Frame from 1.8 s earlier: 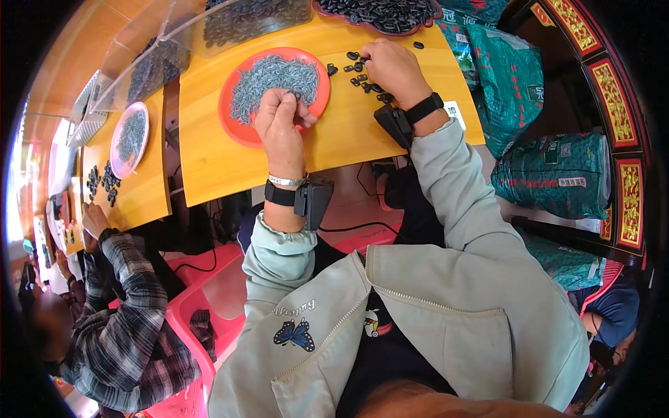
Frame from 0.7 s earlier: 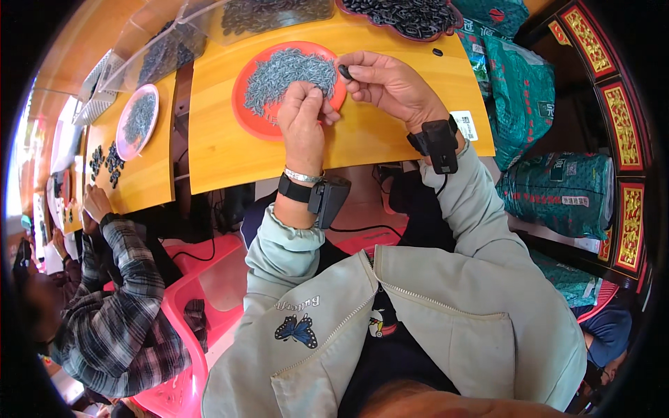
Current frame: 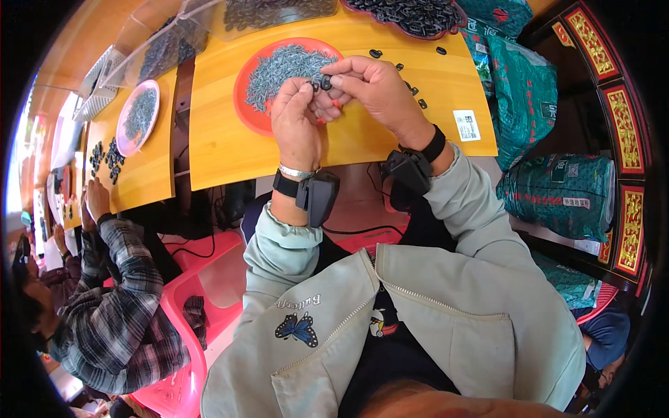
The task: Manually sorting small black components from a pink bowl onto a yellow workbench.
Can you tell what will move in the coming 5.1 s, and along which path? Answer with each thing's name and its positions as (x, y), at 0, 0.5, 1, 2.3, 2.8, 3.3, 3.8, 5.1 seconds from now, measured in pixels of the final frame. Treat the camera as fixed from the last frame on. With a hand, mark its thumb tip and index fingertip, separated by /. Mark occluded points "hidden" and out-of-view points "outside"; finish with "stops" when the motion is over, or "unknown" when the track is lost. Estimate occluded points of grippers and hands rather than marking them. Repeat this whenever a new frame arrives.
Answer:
black oval plastic shell: (326, 83) (326, 90) (342, 77) (329, 83) (330, 81) (323, 83) (326, 83) (333, 90)
left hand: (304, 84)/(315, 88) (297, 84)/(307, 88) (324, 88)/(331, 96) (321, 88)/(325, 99) (324, 86)/(328, 96) (315, 89)/(322, 95) (316, 88)/(323, 96) (320, 86)/(329, 97)
right hand: (334, 81)/(323, 74) (333, 88)/(329, 86) (348, 72)/(340, 69) (338, 83)/(326, 77) (341, 79)/(326, 74) (331, 98)/(320, 82) (332, 95)/(325, 77) (334, 99)/(329, 86)

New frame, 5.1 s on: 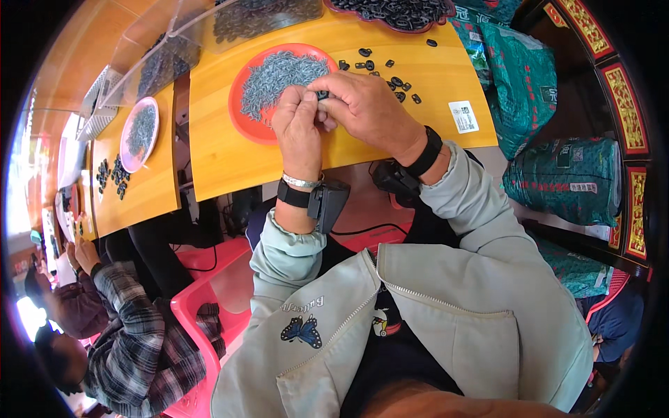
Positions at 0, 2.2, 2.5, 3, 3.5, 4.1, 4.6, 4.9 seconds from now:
small black plastic insert: hidden hidden hidden (326, 59) (299, 82) (299, 85) (261, 87) (234, 90)
right hand: (323, 104)/(317, 92) (362, 59)/(363, 54) (365, 59)/(365, 57) (333, 61)/(333, 58) (309, 81)/(301, 80) (311, 81)/(305, 81) (302, 79)/(299, 80) (307, 87)/(302, 84)

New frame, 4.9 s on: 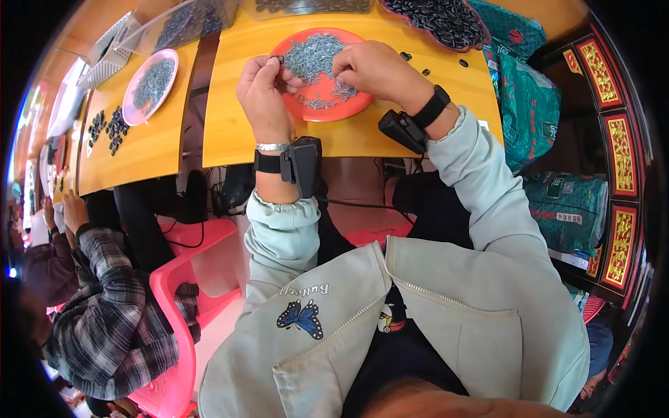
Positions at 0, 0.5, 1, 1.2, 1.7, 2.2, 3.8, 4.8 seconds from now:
tiny metal spring: hidden hidden hidden hidden hidden hidden (325, 66) (378, 72)
right hand: (347, 76)/(342, 73) (326, 87)/(321, 86) (327, 89)/(328, 87) (333, 87)/(335, 84) (329, 96)/(328, 92) (340, 72)/(342, 70) (332, 67)/(330, 63) (388, 70)/(377, 68)

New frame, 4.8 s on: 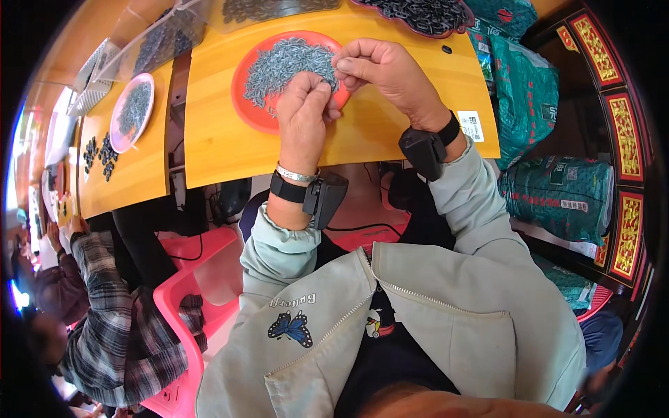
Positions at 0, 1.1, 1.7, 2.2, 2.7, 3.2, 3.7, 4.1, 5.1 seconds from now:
small black plastic insert: hidden (373, 100) hidden hidden (323, 81) (322, 81) hidden hidden hidden
black oval plastic shell: hidden hidden hidden hidden hidden hidden (386, 65) (383, 61) (377, 49)
tiny metal spring: (334, 68) (377, 100) (340, 85) (333, 82) (325, 79) (321, 77) hidden hidden hidden
left hand: (323, 85)/(329, 93) (373, 105)/(375, 110) (344, 89)/(350, 101) (319, 85)/(326, 89) (321, 84)/(326, 93) (318, 82)/(324, 89) (293, 75)/(300, 83) (296, 76)/(303, 83) unknown
right hand: (344, 63)/(334, 64) (385, 96)/(380, 97) (349, 84)/(349, 86) (342, 69)/(329, 69) (332, 77)/(331, 80) (331, 74)/(330, 77) (403, 60)/(404, 57) (389, 65)/(394, 64) (381, 52)/(375, 44)

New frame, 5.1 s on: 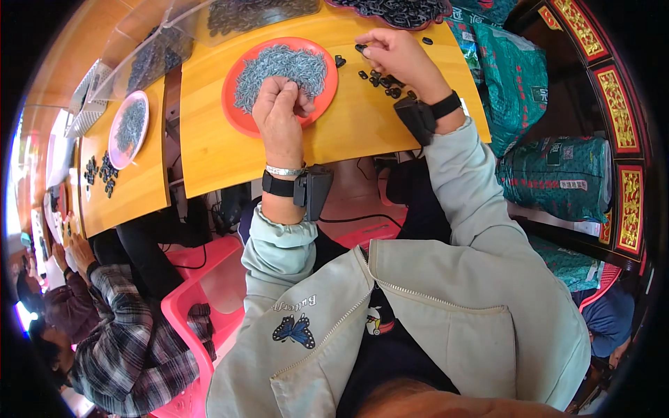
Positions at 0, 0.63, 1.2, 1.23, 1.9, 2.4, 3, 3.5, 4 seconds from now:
black oval plastic shell: (361, 48) (316, 78) (313, 84) (313, 79) (316, 72) (313, 80) (309, 81) (312, 84) (316, 85)
right hand: (365, 50)/(358, 44) (326, 71)/(318, 68) (324, 81)/(318, 75) (325, 78)/(319, 73) (326, 68)/(322, 66) (322, 77)/(316, 73) (317, 97)/(311, 81) stops

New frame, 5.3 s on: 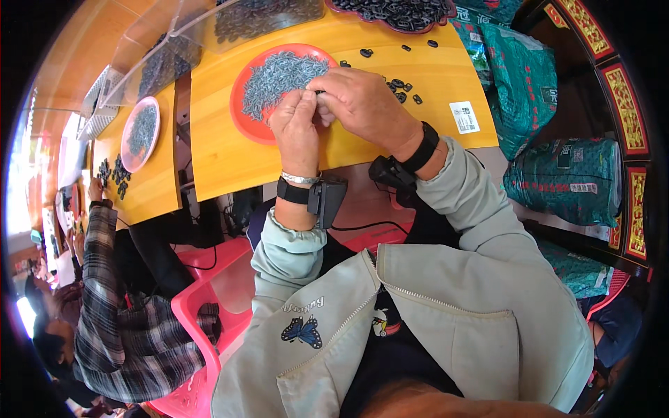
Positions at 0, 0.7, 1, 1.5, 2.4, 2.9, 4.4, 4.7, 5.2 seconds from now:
small black plastic insert: hidden hidden hidden hidden hidden hidden (306, 86) (300, 86) (235, 94)
left hand: (308, 92)/(323, 103) (300, 90)/(313, 100) (301, 89)/(314, 97) (268, 90)/(280, 99) (261, 88)/(273, 98) (267, 84)/(279, 93) (298, 89)/(305, 92) (296, 89)/(304, 90) (234, 96)/(241, 96)
right hand: (321, 99)/(316, 89) (320, 101)/(303, 85) (320, 96)/(304, 83) (305, 17)/(297, 7) (365, 62)/(349, 59) (373, 63)/(369, 63) (314, 88)/(308, 84) stops

